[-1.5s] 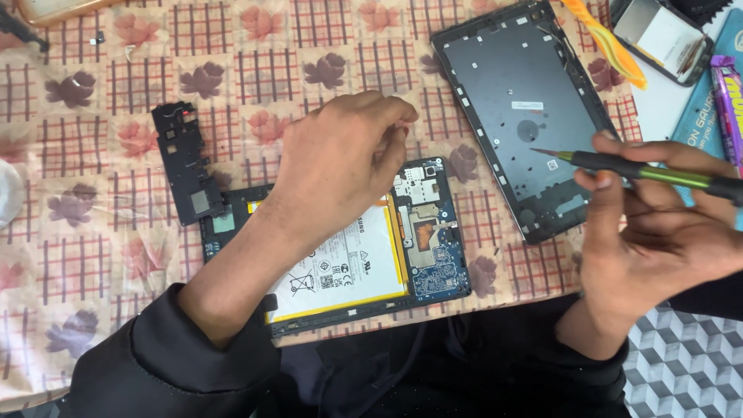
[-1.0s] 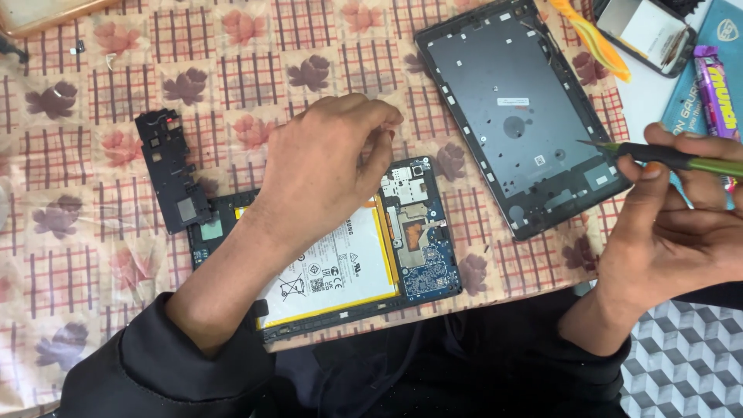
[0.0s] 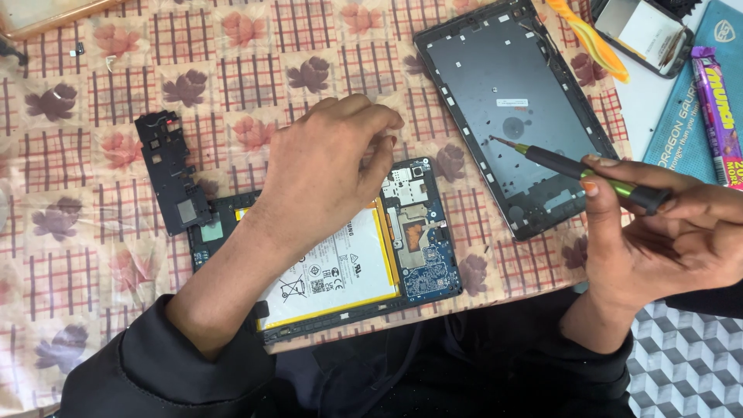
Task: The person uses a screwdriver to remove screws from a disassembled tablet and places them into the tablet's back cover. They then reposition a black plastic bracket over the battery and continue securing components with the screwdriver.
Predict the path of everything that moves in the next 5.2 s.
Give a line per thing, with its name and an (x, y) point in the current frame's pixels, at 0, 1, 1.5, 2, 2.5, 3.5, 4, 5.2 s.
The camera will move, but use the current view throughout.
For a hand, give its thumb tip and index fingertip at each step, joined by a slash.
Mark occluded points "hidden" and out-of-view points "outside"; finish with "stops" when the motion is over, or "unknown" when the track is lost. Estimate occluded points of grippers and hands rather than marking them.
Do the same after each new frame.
green and black screwdriver: (586, 174) (595, 181) (589, 290) (573, 301) (573, 305) (563, 324) (488, 343) (520, 334)
left hand: (382, 142)/(390, 132) (394, 146)/(401, 139) (439, 253)/(454, 215) (434, 295)/(466, 236) (439, 297)/(472, 235) stops
right hand: (602, 174)/(663, 195) (621, 190)/(671, 213) (635, 295)/(700, 282) (615, 308)/(677, 281) (611, 313)/(677, 284) (565, 356)/(592, 345) (460, 389)/(488, 351) (506, 358)/(498, 310)

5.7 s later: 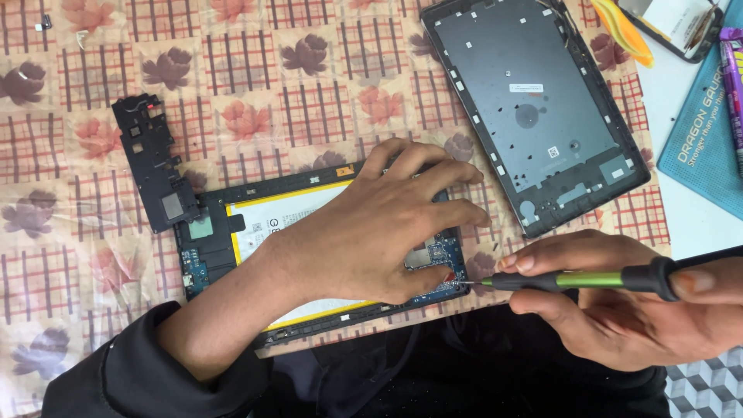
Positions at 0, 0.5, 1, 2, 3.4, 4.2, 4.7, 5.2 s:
green and black screwdriver: (569, 280) (572, 293) (574, 299) (545, 356) (512, 308) (645, 224) (715, 126) (733, 147)
left hand: (443, 281)/(471, 221) (448, 286)/(473, 219) (468, 276)/(468, 258) (469, 303)/(466, 263) (452, 237)/(454, 224) (449, 232)/(475, 176) (400, 188)/(419, 116) (391, 188)/(416, 117)
right hand: (567, 319)/(533, 287) (651, 291)/(573, 328) (642, 302)/(543, 308) (585, 384)/(519, 320) (566, 331)/(481, 293) (600, 231)/(665, 193) (661, 123)/(691, 129) (672, 155)/(706, 166)

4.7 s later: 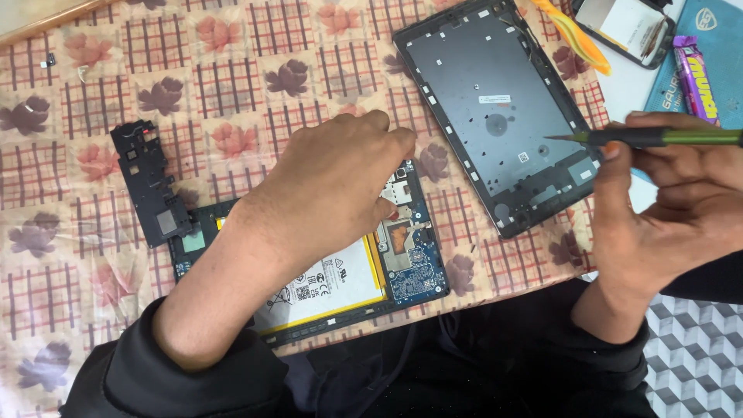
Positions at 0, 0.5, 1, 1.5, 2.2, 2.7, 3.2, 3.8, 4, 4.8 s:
green and black screwdriver: (662, 137) (689, 155) (666, 155) (641, 198) (612, 175) (579, 250) (541, 267) (527, 264) (533, 259) (544, 279)
opened tablet with exposed battery: (310, 262) (310, 262) (310, 265) (310, 276) (307, 276) (311, 277) stops
left hand: (385, 207)/(398, 142) (377, 208)/(396, 143) (377, 208)/(396, 142) (398, 247)/(416, 179) (391, 217)/(419, 185) (386, 178)/(390, 187) (368, 185)/(372, 197) (390, 202)/(375, 193) (400, 201)/(369, 195) (402, 200)/(367, 194)
right hand: (615, 137)/(640, 141) (637, 166)/(667, 174) (625, 166)/(650, 173) (597, 199)/outside (589, 187)/outside (542, 252)/(623, 223) (570, 311)/(590, 238) (490, 254)/(575, 230) (498, 259)/(590, 236) (501, 288)/(583, 274)

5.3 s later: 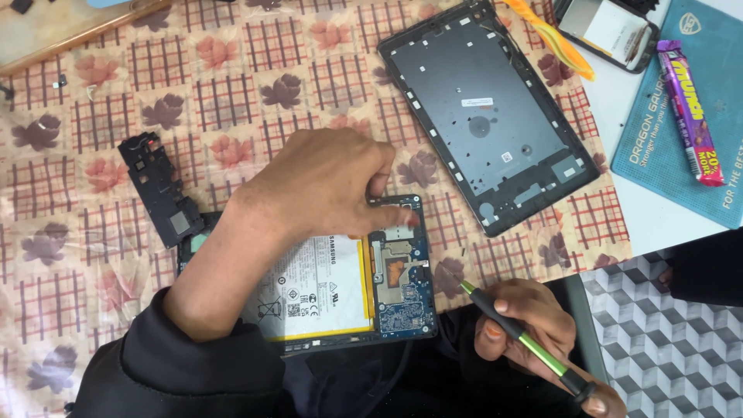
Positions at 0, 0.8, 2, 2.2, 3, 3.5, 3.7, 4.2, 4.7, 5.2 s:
green and black screwdriver: (521, 334) (510, 335) (443, 351) (456, 369) (522, 384) (491, 224) (485, 248) (460, 347) (483, 362) (469, 365)
opened tablet with exposed battery: (304, 278) (317, 273) (316, 278) (310, 279) (355, 293) (279, 228) (270, 236) (303, 265) (343, 267) (336, 259)
black plastic bracket: (160, 188) (160, 188) (160, 188) (160, 188) (160, 188) (160, 188) (160, 188) (184, 176) (208, 136) (163, 118)
left hand: (404, 229)/(359, 197) (409, 247)/(361, 193) (354, 92)/(344, 88) (292, 22)/(290, 21) (313, 51)/(303, 37) (232, 122)/(220, 110) (191, 112)/(164, 72) (228, 119)/(185, 87) (232, 150)/(230, 75) (162, 139)/(164, 63)
right hand: (483, 318)/(506, 300) (480, 318)/(527, 315) (433, 360)/(452, 335) (411, 342)/(428, 308) (482, 329)/(500, 309) (472, 203)/(476, 176) (454, 233)/(459, 203) (425, 300)/(442, 278) (452, 310)/(467, 288) (451, 307)/(461, 293)

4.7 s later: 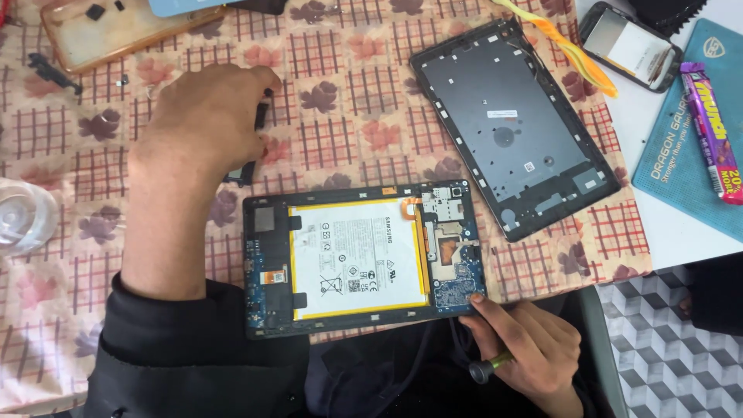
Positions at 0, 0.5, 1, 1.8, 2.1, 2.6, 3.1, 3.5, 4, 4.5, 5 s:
green and black screwdriver: (495, 362) (481, 366) (482, 371) (491, 359) (495, 363) (482, 362) (455, 327) (586, 325) (560, 299) (557, 292) (569, 282)
opened tablet with exposed battery: (363, 259) (355, 253) (348, 250) (353, 258) (360, 256) (351, 255) (334, 257) (331, 257) (337, 254) (340, 250) (325, 252)
black plastic bracket: (250, 134) (210, 117) (209, 100) (205, 123) stops
left hand: (264, 150)/(267, 83) (203, 138)/(210, 71) (222, 104)/(189, 54) (213, 122)/(201, 103) (392, 376)/(385, 332) (414, 340)/(429, 308) (427, 331)/(423, 291) (423, 321)/(423, 291) (445, 323)/(426, 285) (435, 318)/(427, 286) (450, 307)/(416, 277)
right hand: (465, 311)/(481, 289) (464, 310)/(474, 295) (458, 343)/(456, 318) (479, 309)/(473, 297) (481, 317)/(476, 300) (473, 331)/(466, 296) (478, 352)/(458, 292) (570, 333)/(606, 296) (523, 295)/(628, 303) (519, 281)/(629, 293) (521, 276)/(519, 259)

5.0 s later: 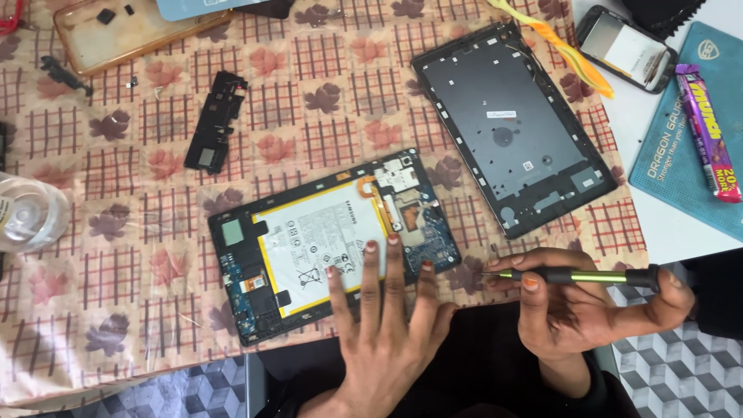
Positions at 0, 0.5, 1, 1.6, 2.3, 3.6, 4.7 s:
green and black screwdriver: (575, 275) (574, 271) (574, 278) (572, 283) (568, 288) (563, 288) (688, 250)
opened tablet with exposed battery: (333, 246) (284, 237) (285, 236) (285, 236) (285, 234) (327, 221) (305, 256)
black plastic bracket: (216, 122) (216, 122) (216, 122) (167, 152) (240, 257) (398, 237) (322, 361)
left hand: (456, 302)/(422, 272) (408, 301)/(372, 237) (222, 167)/(205, 121) (167, 184)/(161, 165) (281, 309)/(221, 231) (390, 275)/(356, 270) (313, 352)/(313, 328)
right hand: (526, 269)/(524, 253) (529, 271)/(531, 252) (533, 277)/(553, 256) (528, 281)/(526, 259) (537, 286)/(644, 289) (511, 286)/(637, 310) (627, 233)/(706, 239)

